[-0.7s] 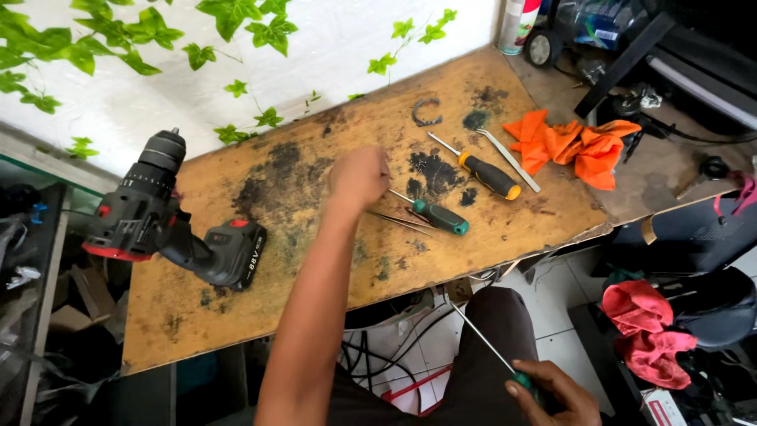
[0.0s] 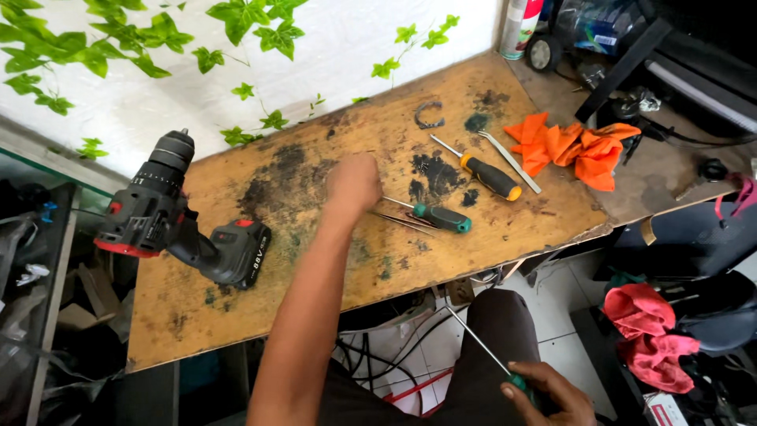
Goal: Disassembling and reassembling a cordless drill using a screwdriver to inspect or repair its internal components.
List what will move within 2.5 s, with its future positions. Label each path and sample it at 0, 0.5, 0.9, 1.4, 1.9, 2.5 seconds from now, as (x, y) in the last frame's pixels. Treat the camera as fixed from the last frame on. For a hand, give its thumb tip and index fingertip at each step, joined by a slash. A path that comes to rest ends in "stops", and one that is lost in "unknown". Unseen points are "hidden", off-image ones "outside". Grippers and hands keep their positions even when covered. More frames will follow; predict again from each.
long green-handled screwdriver: (511, 376) (513, 381) (510, 383) (439, 343) (355, 329) (321, 316)
left hand: (379, 186)/(368, 194) (369, 183)/(370, 176) (375, 194)/(379, 183) (325, 231)/(301, 208) (278, 277)/(264, 256) (249, 275)/(234, 277)
right hand: (503, 381)/(508, 369) (501, 387)/(505, 374) (499, 396)/(505, 375) (432, 355)/(437, 335) (351, 344)/(351, 322) (316, 331)/(319, 310)

